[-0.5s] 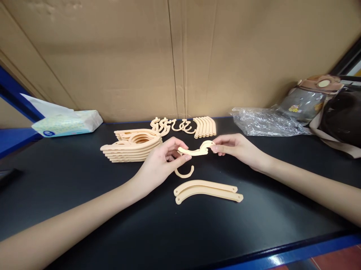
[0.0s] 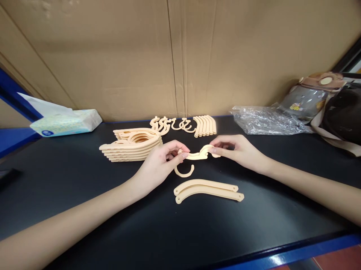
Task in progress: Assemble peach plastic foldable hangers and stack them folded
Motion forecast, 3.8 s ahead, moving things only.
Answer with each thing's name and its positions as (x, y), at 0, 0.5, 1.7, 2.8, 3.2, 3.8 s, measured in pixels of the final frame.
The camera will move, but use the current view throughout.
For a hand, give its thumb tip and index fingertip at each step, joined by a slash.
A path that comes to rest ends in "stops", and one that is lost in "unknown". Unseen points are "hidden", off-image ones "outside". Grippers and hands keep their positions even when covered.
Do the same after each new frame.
pair of short peach plastic hanger end pieces: (202, 154) (203, 154) (213, 152) (210, 154) stops
peach plastic hanger hook: (177, 170) (177, 170) (177, 170) (182, 159) (178, 157) (180, 152)
left hand: (190, 154)/(189, 156) (190, 155)/(191, 155) (191, 157)/(196, 158) (183, 174)/(185, 175) (178, 170)/(181, 171) (179, 174)/(185, 174)
right hand: (210, 151)/(207, 151) (210, 149)/(207, 149) (218, 147)/(216, 147) (218, 146)/(214, 146) (217, 149)/(211, 149) (215, 154)/(201, 143)

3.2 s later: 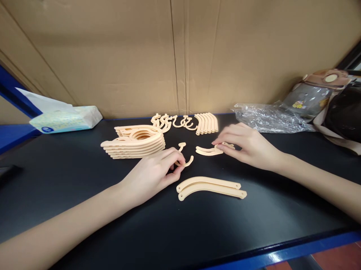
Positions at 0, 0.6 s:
right hand: (220, 146)/(214, 147) (219, 151)/(205, 140)

